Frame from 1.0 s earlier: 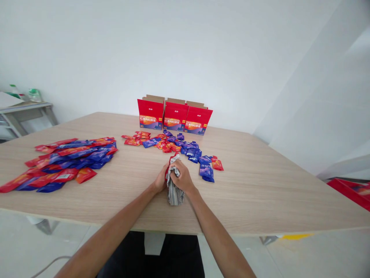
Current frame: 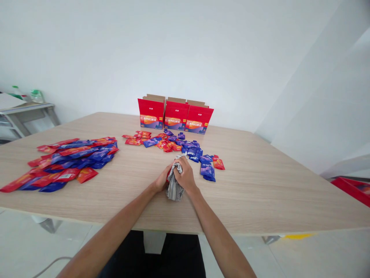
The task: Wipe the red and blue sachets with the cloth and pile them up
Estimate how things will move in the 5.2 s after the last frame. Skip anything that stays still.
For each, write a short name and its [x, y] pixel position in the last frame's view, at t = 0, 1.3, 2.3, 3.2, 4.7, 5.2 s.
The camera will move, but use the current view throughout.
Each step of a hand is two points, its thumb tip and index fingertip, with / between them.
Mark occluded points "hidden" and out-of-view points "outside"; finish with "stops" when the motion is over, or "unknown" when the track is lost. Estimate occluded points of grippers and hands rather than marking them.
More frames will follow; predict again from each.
grey striped cloth: [175, 184] [176, 182] [177, 183] [175, 194] [177, 182] [176, 196]
red sachet: [170, 175] [170, 175] [167, 165] [169, 162] [174, 171] [162, 163]
left hand: [175, 164]/[177, 166] [175, 164]/[179, 167] [166, 157]/[169, 155] [167, 159]/[175, 162] [176, 165]/[182, 166] [162, 156]/[165, 157]
right hand: [176, 167]/[173, 165] [179, 165]/[176, 163] [178, 168]/[174, 168] [168, 177]/[164, 176] [179, 164]/[177, 163] [169, 178]/[165, 178]

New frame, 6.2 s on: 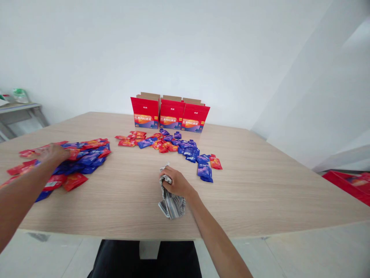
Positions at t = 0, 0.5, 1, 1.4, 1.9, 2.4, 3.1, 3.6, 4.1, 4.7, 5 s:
red sachet: [76, 148] [64, 155] stops
red sachet: hidden hidden hidden [158, 162] [152, 169] [158, 188] [160, 185] [159, 186] [154, 188] [155, 186] [155, 182]
red sachet: hidden hidden hidden [156, 152] [151, 158] stops
blue sachet: [145, 144] [145, 144] [145, 144] [146, 150] [141, 153] stops
right hand: [165, 182]/[159, 181] [164, 182]/[159, 181] [168, 178]/[163, 177] [166, 179]/[161, 178] [168, 177]/[163, 177] [163, 181]/[159, 180] [166, 178]/[162, 177] [166, 175]/[163, 174] [159, 189]/[154, 189] [162, 183]/[157, 181] [158, 186]/[153, 185]

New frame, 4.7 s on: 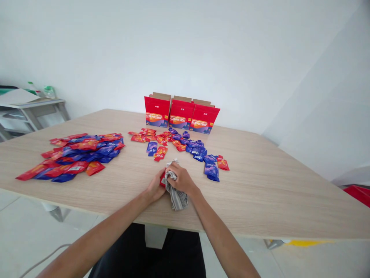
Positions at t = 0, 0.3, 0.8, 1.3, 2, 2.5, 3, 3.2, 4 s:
grey striped cloth: [177, 194] [174, 196] [175, 200] [177, 185] [173, 194] [174, 202] [175, 199] [174, 199] [175, 193]
red sachet: [164, 179] [164, 175] [164, 170] [167, 173] [163, 182] [163, 167] [164, 172] [164, 172] [164, 181]
right hand: [170, 176]/[166, 174] [167, 179]/[162, 177] [166, 183]/[161, 183] [180, 167]/[178, 168] [169, 175]/[165, 173] [163, 186]/[159, 186] [167, 180]/[163, 180] [165, 180]/[161, 180] [171, 173]/[167, 173]

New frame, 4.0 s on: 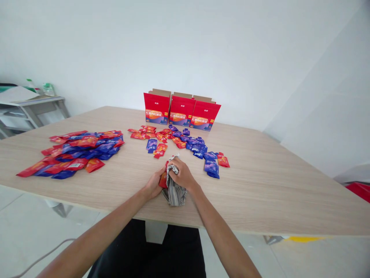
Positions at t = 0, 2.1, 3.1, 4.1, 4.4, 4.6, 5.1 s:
grey striped cloth: [175, 190] [177, 194] [178, 183] [176, 190] [173, 186] [178, 195] [178, 195]
red sachet: [160, 151] [160, 151] [169, 162] [171, 158] [173, 162] stops
left hand: [166, 166]/[172, 167] [137, 137]/[139, 137] [162, 162]/[166, 155] [173, 157]/[176, 160] [174, 158]/[178, 165] [169, 154]/[178, 162] [168, 155]/[178, 162]
right hand: [171, 170]/[167, 170] [168, 177]/[164, 175] [180, 162]/[177, 160] [170, 172]/[167, 170] [173, 167]/[169, 165] [170, 176]/[167, 176] [169, 176]/[167, 176]

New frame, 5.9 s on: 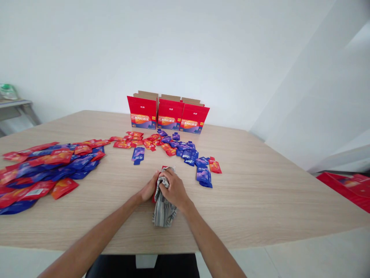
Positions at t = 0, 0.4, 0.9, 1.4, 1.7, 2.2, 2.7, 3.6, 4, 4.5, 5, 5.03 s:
grey striped cloth: [164, 206] [168, 224] [167, 216] [164, 207] [167, 214] [165, 200] [164, 209] [164, 207] [162, 207] [165, 218] [167, 221] [167, 221]
right hand: [161, 184]/[157, 181] [153, 201]/[152, 202] [157, 192]/[153, 191] [160, 188]/[156, 186] [158, 192]/[153, 192] [166, 178]/[162, 175] [159, 187]/[155, 184] [162, 185]/[158, 182] [159, 186]/[155, 183] [156, 194]/[152, 192] [156, 197]/[152, 196] [155, 198]/[151, 196]

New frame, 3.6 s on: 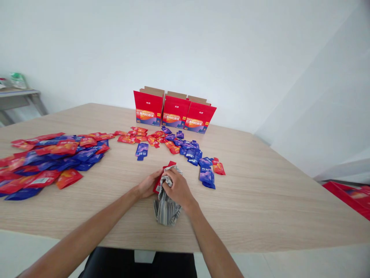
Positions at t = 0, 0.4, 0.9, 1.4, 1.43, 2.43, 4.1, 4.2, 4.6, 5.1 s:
grey striped cloth: [166, 205] [164, 205] [167, 215] [169, 219] [169, 219] [166, 210] [167, 217] stops
red sachet: [164, 175] [163, 174] [163, 170] [163, 170] [162, 170] [165, 169] [65, 133] [65, 136] [65, 146] hidden
left hand: [165, 169]/[172, 173] [164, 168]/[172, 172] [161, 165]/[170, 170] [160, 165]/[169, 170] [159, 164]/[168, 169] [164, 167]/[167, 169] [66, 126]/[60, 131] unknown
right hand: [165, 183]/[161, 180] [162, 183]/[158, 180] [158, 191]/[154, 189] [158, 194]/[154, 192] [158, 195]/[154, 193] [160, 187]/[155, 184] [158, 194]/[153, 191] stops

